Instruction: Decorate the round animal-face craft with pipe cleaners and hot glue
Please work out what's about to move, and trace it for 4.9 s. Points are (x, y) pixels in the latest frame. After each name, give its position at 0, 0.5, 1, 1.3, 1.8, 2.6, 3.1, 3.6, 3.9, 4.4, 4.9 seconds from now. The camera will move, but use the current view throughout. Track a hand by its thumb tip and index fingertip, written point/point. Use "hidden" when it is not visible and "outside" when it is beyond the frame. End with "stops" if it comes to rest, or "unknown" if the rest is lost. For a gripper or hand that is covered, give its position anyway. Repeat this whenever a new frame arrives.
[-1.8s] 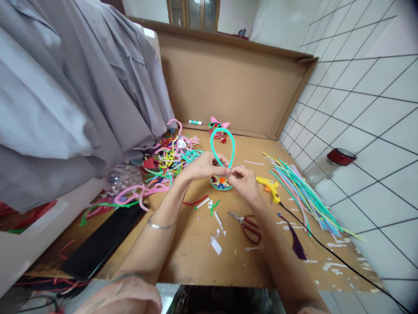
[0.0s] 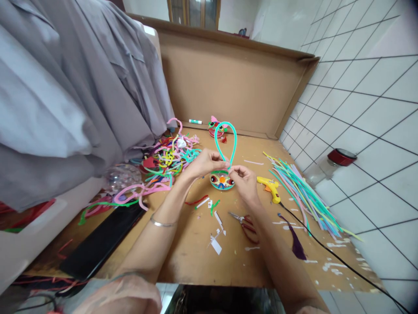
teal pipe cleaner loop: (226, 142) (222, 140) (215, 170) (203, 166) (187, 161) (193, 163) stops
yellow hot glue gun: (269, 184) (269, 184) (269, 184) (269, 184) (270, 179) (243, 176) stops
left hand: (233, 168)/(226, 168) (231, 170)/(225, 170) (231, 193)/(224, 192) (227, 185)/(220, 186) (211, 173)/(205, 175) (212, 178)/(204, 180) stops
right hand: (229, 171)/(228, 173) (228, 174)/(228, 177) (231, 194)/(230, 197) (265, 186)/(276, 190) (267, 182)/(272, 189) (241, 181)/(247, 185) stops

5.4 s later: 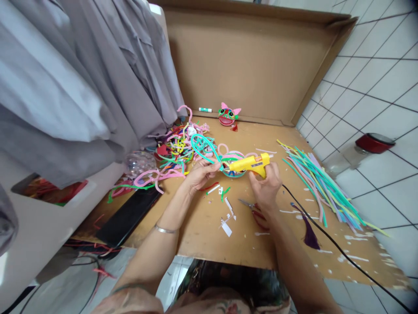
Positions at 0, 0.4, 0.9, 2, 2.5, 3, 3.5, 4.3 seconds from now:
teal pipe cleaner loop: (205, 148) (206, 148) (207, 149) (206, 149) (206, 148) (207, 149) (208, 150) (214, 153)
yellow hot glue gun: (251, 163) (253, 163) (257, 162) (253, 163) (254, 162) (285, 161) (278, 168) (277, 172)
left hand: (223, 166)/(216, 168) (224, 166)/(217, 168) (225, 167)/(217, 169) (225, 166)/(217, 169) (224, 165)/(216, 169) (224, 166)/(215, 170) (227, 168)/(221, 171) (229, 172)/(226, 174)
right hand: (253, 171)/(255, 171) (254, 171)/(256, 172) (257, 169)/(261, 171) (255, 170)/(257, 171) (256, 170)/(258, 172) (283, 166)/(285, 170) (277, 165)/(281, 165) (221, 166)/(227, 168)

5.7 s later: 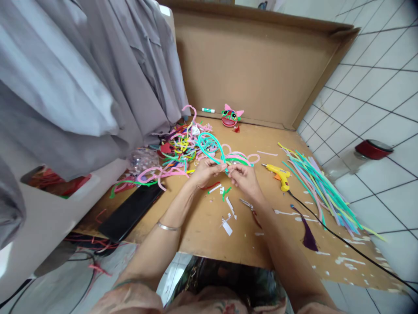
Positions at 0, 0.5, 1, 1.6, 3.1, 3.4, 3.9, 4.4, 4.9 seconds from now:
teal pipe cleaner loop: (211, 148) (214, 148) (217, 150) (221, 146) (214, 145) (216, 146) (218, 148) stops

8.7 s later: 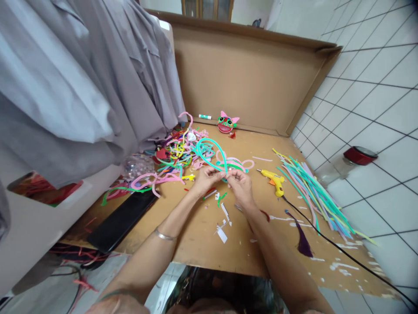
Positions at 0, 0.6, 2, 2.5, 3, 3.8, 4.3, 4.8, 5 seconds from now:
teal pipe cleaner loop: (212, 155) (220, 152) (243, 154) (243, 154) (245, 153) (248, 138) (244, 141) stops
left hand: (227, 175)/(223, 176) (228, 172)/(223, 180) (229, 174)/(227, 180) (231, 176)/(228, 179) (231, 175)/(228, 178) (226, 147)/(228, 148) (229, 150)/(233, 149) (223, 148)/(228, 145) (225, 149)/(228, 147)
right hand: (226, 175)/(228, 178) (230, 170)/(229, 175) (230, 169)/(234, 177) (230, 168)/(235, 178) (233, 167)/(236, 174) (240, 152)/(241, 158) (238, 155)/(238, 160) stops

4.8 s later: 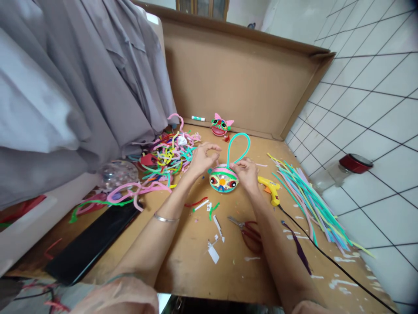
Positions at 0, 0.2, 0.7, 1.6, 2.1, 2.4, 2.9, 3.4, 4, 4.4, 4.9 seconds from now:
teal pipe cleaner loop: (238, 149) (238, 149) (238, 149) (239, 150) (238, 150) (238, 150) (233, 148) (233, 149) (235, 149) (233, 137) (235, 140)
yellow hot glue gun: (270, 186) (270, 186) (270, 186) (270, 186) (270, 186) (270, 186) (270, 186) (269, 184) (273, 178) (278, 170) (270, 172)
left hand: (216, 154)/(221, 151) (217, 155)/(221, 153) (223, 167)/(226, 167) (224, 170)/(224, 171) (224, 170)/(224, 171) (224, 171)/(225, 168) (228, 165)/(224, 169) (227, 166)/(224, 170) (228, 166)/(224, 170) (235, 159)/(227, 165) (237, 161)/(227, 169)
right hand: (230, 163)/(231, 168) (231, 163)/(232, 168) (230, 164)/(231, 168) (231, 164)/(232, 169) (231, 165)/(231, 169) (231, 166)/(231, 169) (235, 161)/(234, 161) (265, 188)/(277, 192) (272, 183)/(280, 184) (269, 177)/(276, 179) (264, 180)/(269, 182)

